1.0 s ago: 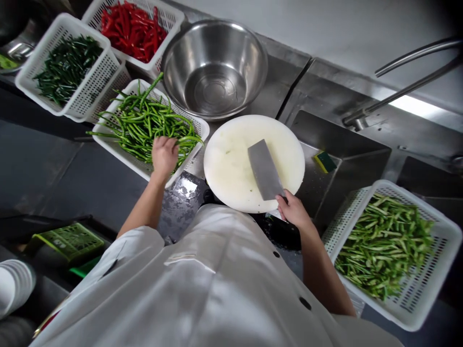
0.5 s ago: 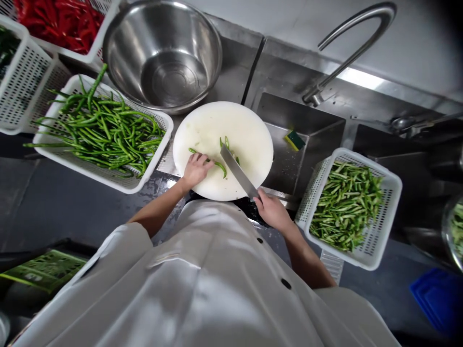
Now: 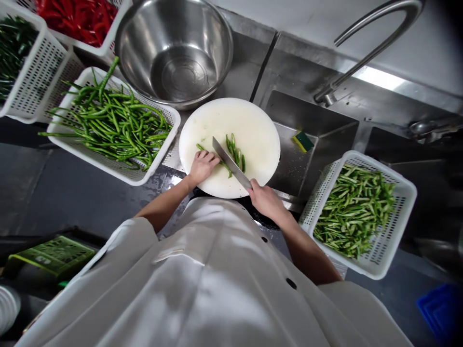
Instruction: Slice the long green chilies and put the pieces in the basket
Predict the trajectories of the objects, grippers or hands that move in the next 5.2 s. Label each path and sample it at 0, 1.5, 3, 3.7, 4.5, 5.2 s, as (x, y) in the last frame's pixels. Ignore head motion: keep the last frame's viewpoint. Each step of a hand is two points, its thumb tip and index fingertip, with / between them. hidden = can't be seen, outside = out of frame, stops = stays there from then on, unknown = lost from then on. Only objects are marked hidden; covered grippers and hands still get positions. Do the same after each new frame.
steel cleaver: (233, 166) (214, 154) (235, 160) (236, 159) (236, 160) (236, 172)
left hand: (213, 162)/(218, 161) (198, 151)/(203, 152) (158, 140)/(156, 135) unknown
right hand: (249, 191)/(251, 188) (229, 179)/(232, 171) (246, 184)/(247, 186) (246, 184)/(247, 187) (245, 185)/(245, 183) (253, 198)/(255, 196)

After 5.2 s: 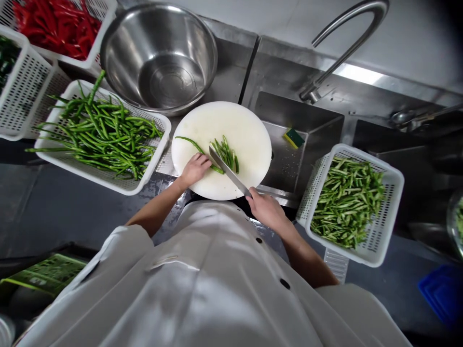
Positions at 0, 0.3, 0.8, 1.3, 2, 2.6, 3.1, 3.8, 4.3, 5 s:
steel cleaver: (230, 173) (219, 162) (222, 166) (225, 168) (213, 157) (224, 174) (212, 171) (209, 173) (204, 183) (230, 168)
long green chili: (200, 150) (199, 149) (198, 148) (206, 159) (203, 159) (204, 169) (201, 169) (194, 166) hidden hidden
left hand: (205, 165)/(210, 165) (208, 164)/(213, 164) (207, 164)/(212, 165) (202, 156)/(206, 158) (199, 156)/(203, 159) (198, 168)/(204, 167) (196, 169)/(203, 169) (191, 165)/(196, 165) (127, 144)/(130, 141) unknown
right hand: (250, 198)/(251, 196) (240, 191)/(241, 188) (232, 186)/(233, 183) (241, 192)/(243, 187) (227, 182)/(229, 175) (242, 200)/(244, 196) (231, 197)/(232, 193) (228, 196)/(230, 191) (225, 199)/(226, 194) (242, 192)/(243, 189)

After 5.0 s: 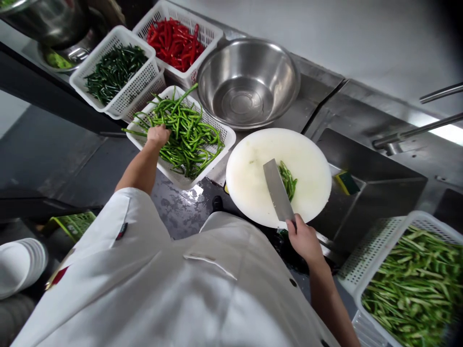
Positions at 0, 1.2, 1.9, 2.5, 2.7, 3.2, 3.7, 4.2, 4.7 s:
steel cleaver: (279, 192) (287, 196) (276, 189) (276, 185) (282, 191) (271, 203) (260, 185) (275, 191) (264, 189)
long green chili: hidden (256, 177) (250, 176) (253, 176) (252, 178) (249, 178) (247, 171) (251, 184) (248, 182)
right hand: (288, 221)/(287, 218) (300, 229)/(299, 224) (290, 225)/(290, 222) (290, 215)/(290, 210) (297, 223)/(296, 219) (284, 234)/(284, 230) (269, 218)/(270, 215) (289, 226)/(290, 221) (275, 215)/(275, 209)

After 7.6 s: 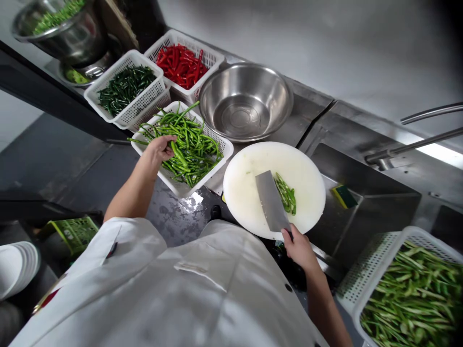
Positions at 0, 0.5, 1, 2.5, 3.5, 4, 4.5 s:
steel cleaver: (272, 202) (273, 208) (281, 204) (272, 203) (281, 212) (283, 206) (286, 216)
long green chili: (179, 155) (214, 164) (249, 173) (257, 178) (256, 186) (259, 189) (261, 197)
long curved green chili: (174, 151) (210, 158) (248, 164) (241, 167) stops
right hand: (282, 230)/(280, 229) (284, 233)/(280, 230) (291, 234)/(289, 232) (281, 233)/(281, 230) (290, 244)/(291, 241) (294, 239)/(293, 234) (298, 253)/(299, 248)

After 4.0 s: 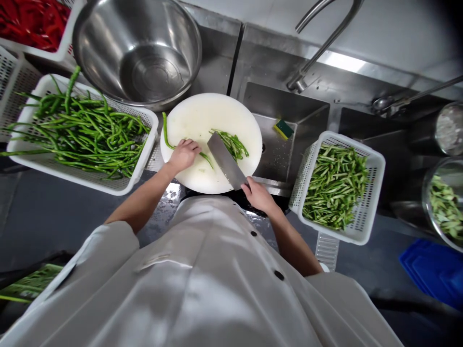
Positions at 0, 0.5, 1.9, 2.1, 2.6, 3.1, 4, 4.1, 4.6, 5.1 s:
steel cleaver: (226, 162) (231, 169) (219, 165) (210, 156) (214, 165) (206, 163) (220, 177) (220, 178) (216, 175) (227, 160)
long curved green chili: (166, 136) (166, 136) (166, 136) (166, 136) (165, 136) (177, 145) (197, 134) (197, 134) (197, 134) (196, 148)
left hand: (196, 153)/(202, 155) (201, 163)/(209, 161) (198, 154)/(201, 156) (197, 154)/(201, 157) (170, 142)/(170, 142) (181, 161)/(175, 159) (197, 167)/(201, 168) (196, 167)/(201, 168) (186, 141)/(190, 143) (190, 145)/(193, 147)
right hand: (242, 186)/(243, 182) (248, 195)/(250, 191) (233, 186)/(235, 182) (229, 180)/(231, 174) (233, 188)/(234, 184) (227, 185)/(228, 178) (240, 201)/(242, 197) (241, 201)/(243, 198) (236, 197)/(236, 195) (241, 184)/(241, 183)

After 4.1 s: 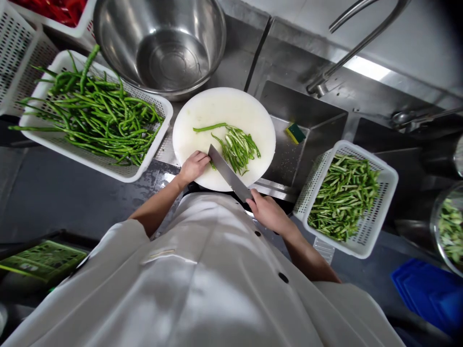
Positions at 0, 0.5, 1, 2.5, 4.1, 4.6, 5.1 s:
steel cleaver: (230, 174) (226, 171) (238, 157) (215, 154) (226, 161) (237, 164) (228, 165)
long curved green chili: (211, 127) (211, 127) (208, 141) (203, 148) hidden hidden hidden
curled green chili: hidden hidden hidden hidden (96, 116) (210, 150) (208, 149)
left hand: (206, 160)/(210, 162) (199, 133)/(203, 135) (203, 138)/(205, 140) (196, 150)/(203, 151) (107, 117)/(107, 122) (212, 161)/(218, 161) (209, 159)/(215, 160)
right hand: (249, 201)/(250, 198) (244, 196)/(243, 193) (250, 183)/(249, 182) (231, 178)/(233, 173) (243, 184)/(243, 181) (251, 190)/(252, 186) (249, 194)/(250, 191)

